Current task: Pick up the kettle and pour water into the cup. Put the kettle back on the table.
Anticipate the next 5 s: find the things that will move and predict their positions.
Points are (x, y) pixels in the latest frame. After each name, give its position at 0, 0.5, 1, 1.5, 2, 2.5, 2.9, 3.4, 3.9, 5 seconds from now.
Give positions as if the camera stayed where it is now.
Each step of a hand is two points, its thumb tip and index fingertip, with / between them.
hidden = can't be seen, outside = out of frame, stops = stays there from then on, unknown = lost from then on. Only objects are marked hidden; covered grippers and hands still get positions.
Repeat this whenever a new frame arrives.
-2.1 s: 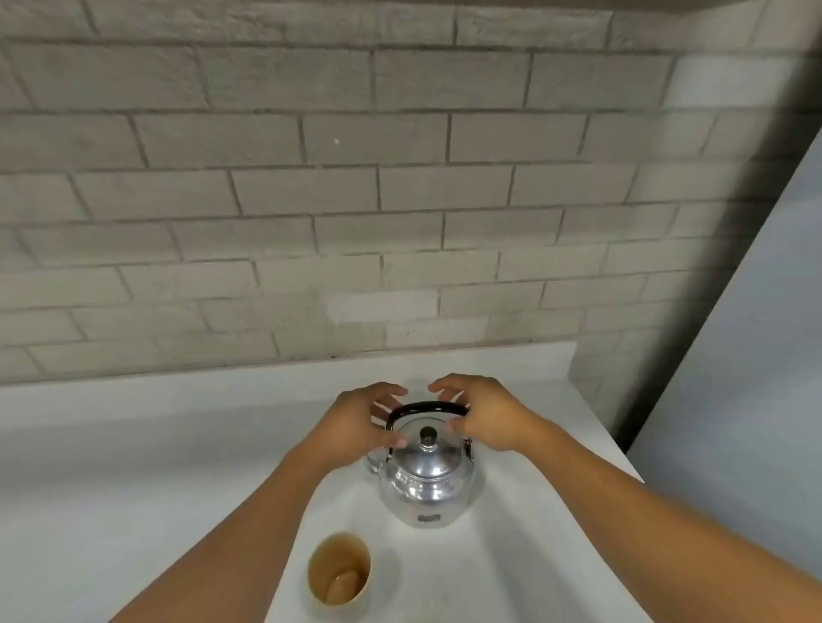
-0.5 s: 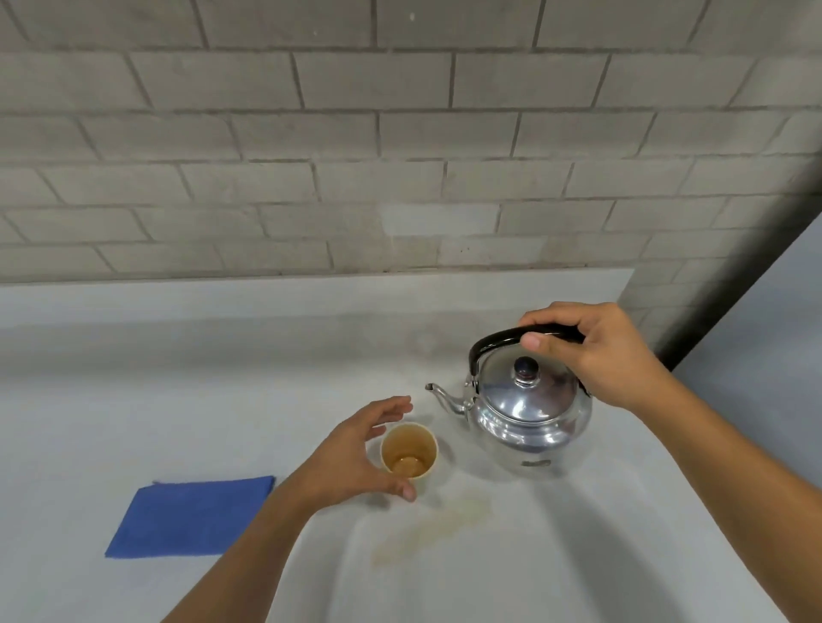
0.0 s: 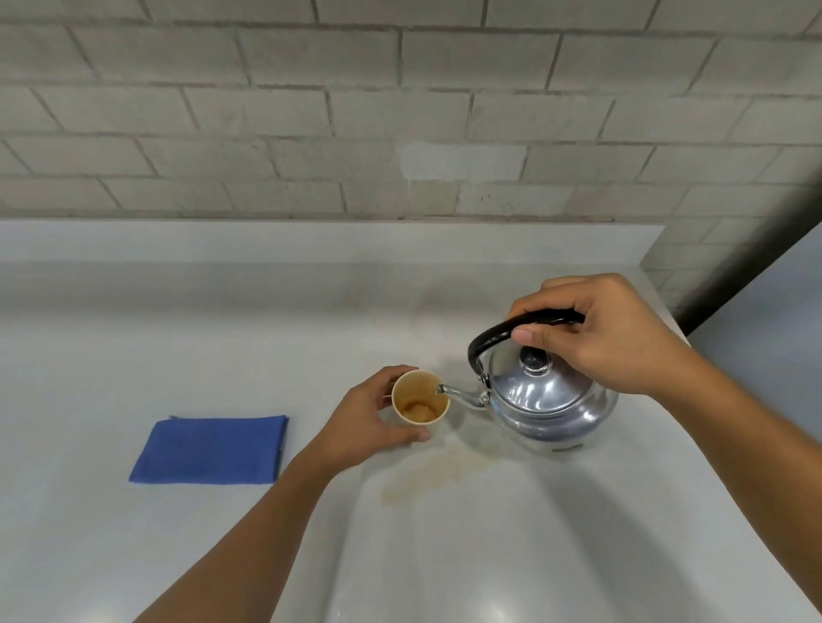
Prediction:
silver kettle with black handle: (546, 392) (559, 386) (567, 374) (567, 366) (570, 363) (573, 364) (567, 377) (552, 375) (525, 334) (500, 329)
left hand: (431, 439)/(419, 373) (434, 432)/(418, 372) (433, 431)/(415, 371) (435, 429)/(416, 370) (433, 430)/(415, 371) (434, 431)/(416, 372) (433, 431)/(415, 371) (435, 439)/(417, 366) (453, 309)/(448, 276) (470, 293)/(473, 276)
right hand: (517, 335)/(508, 328) (509, 337)/(501, 335) (507, 332)/(498, 328) (499, 327)/(495, 326) (491, 327)/(492, 325) (490, 329)/(489, 328) (521, 323)/(518, 318) (545, 309)/(542, 299) (528, 274)/(524, 266) (513, 274)/(509, 269)

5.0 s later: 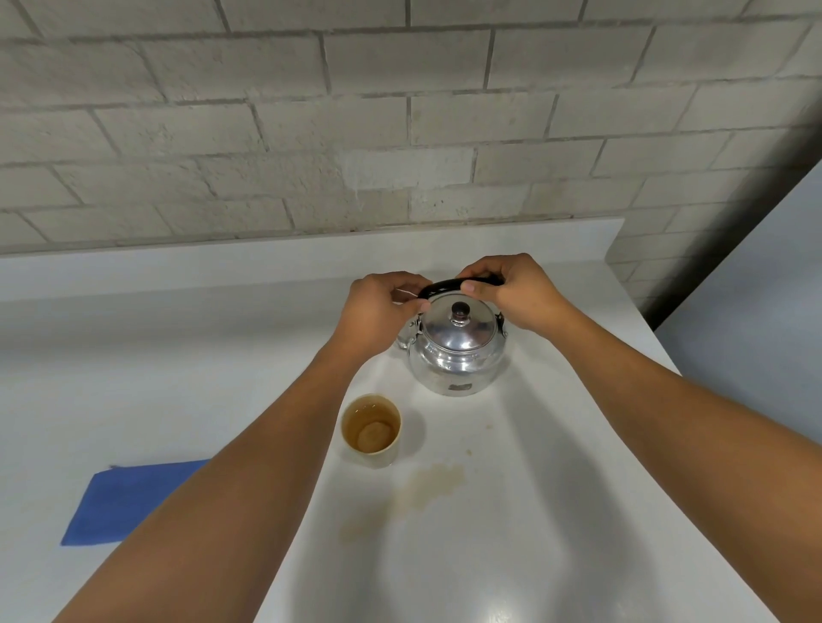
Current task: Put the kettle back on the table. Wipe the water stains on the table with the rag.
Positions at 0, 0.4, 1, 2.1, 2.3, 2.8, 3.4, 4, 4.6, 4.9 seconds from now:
blue rag: (128, 498) (128, 498) (128, 498) (95, 543) (146, 579) (424, 618) (464, 594) (486, 474) (495, 511) (398, 543)
left hand: (422, 308)/(424, 290) (377, 333)/(378, 297) (148, 477)/(171, 436) (88, 519)/(89, 516) (134, 539)/(140, 536) (372, 610)/(372, 594) (312, 560)/(312, 511) (298, 602)/(272, 506) (299, 617)/(270, 508) (300, 618)/(270, 507)
right hand: (463, 286)/(459, 281) (427, 285)/(422, 268) (197, 461)/(197, 436) (188, 507)/(196, 491) (239, 527)/(250, 507) (476, 547)/(461, 543) (437, 575)/(488, 549) (475, 463)/(490, 428) (504, 508)/(492, 475) (403, 541)/(398, 497)

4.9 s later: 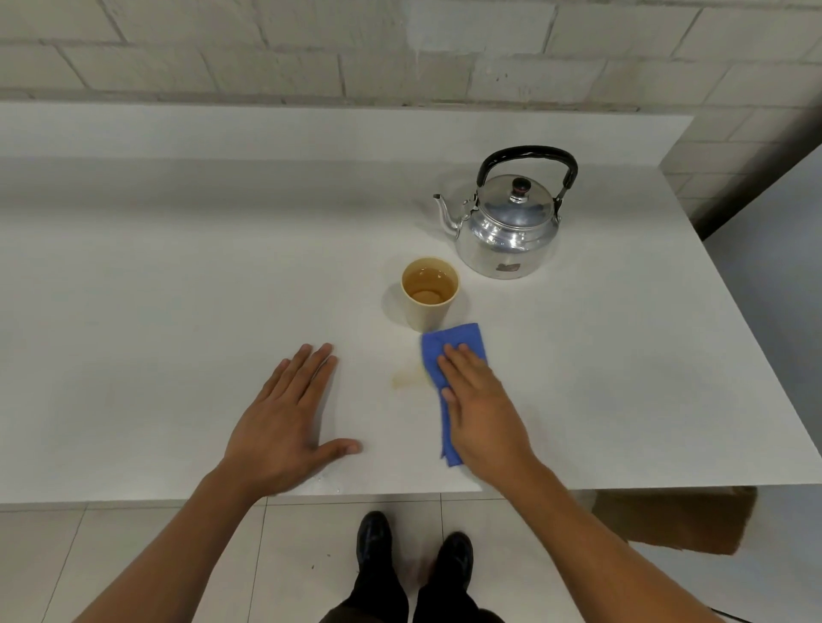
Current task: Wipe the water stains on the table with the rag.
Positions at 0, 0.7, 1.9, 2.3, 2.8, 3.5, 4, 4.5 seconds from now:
blue rag: (453, 379) (406, 403) (457, 419) (500, 387) (516, 397) (503, 410) (428, 416) (278, 358)
left hand: (359, 437)/(328, 352) (349, 445)/(321, 359) (349, 451)/(316, 357) (355, 420)/(332, 358) (492, 366)/(501, 337) (465, 369)/(478, 335) (373, 397)/(378, 382) (213, 343)/(221, 325)
right hand: (449, 390)/(445, 355) (398, 415)/(393, 379) (473, 431)/(446, 406) (504, 375)/(496, 352) (540, 398)/(554, 382) (537, 430)/(547, 433) (476, 396)/(480, 393) (338, 339)/(331, 328)

